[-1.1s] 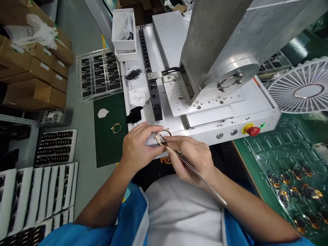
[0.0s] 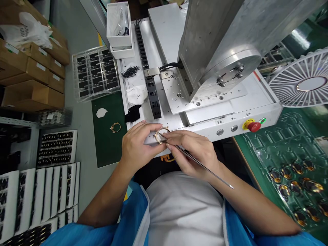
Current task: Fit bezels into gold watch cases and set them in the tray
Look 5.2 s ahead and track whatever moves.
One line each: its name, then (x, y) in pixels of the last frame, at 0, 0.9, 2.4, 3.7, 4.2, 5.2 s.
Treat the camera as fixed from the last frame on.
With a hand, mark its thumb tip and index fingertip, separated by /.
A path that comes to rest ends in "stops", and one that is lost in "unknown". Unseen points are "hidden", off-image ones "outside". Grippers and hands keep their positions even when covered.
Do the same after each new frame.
long flat metal tool: (197, 161) (198, 166) (194, 144) (235, 142) (221, 146) (195, 162)
left hand: (167, 139)/(163, 129) (167, 139)/(163, 130) (171, 139)/(161, 127) (175, 164)/(168, 163) (173, 143)/(163, 126) (168, 138)/(162, 129)
right hand: (172, 147)/(167, 148) (171, 147)/(164, 153) (166, 138)/(159, 143) (209, 141)/(205, 141) (190, 144)/(188, 138) (171, 153)/(162, 155)

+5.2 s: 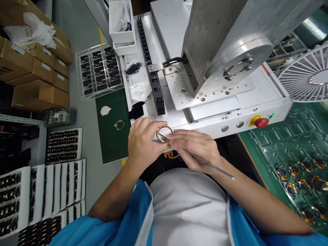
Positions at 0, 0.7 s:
right hand: (175, 149)/(166, 151) (179, 145)/(169, 144)

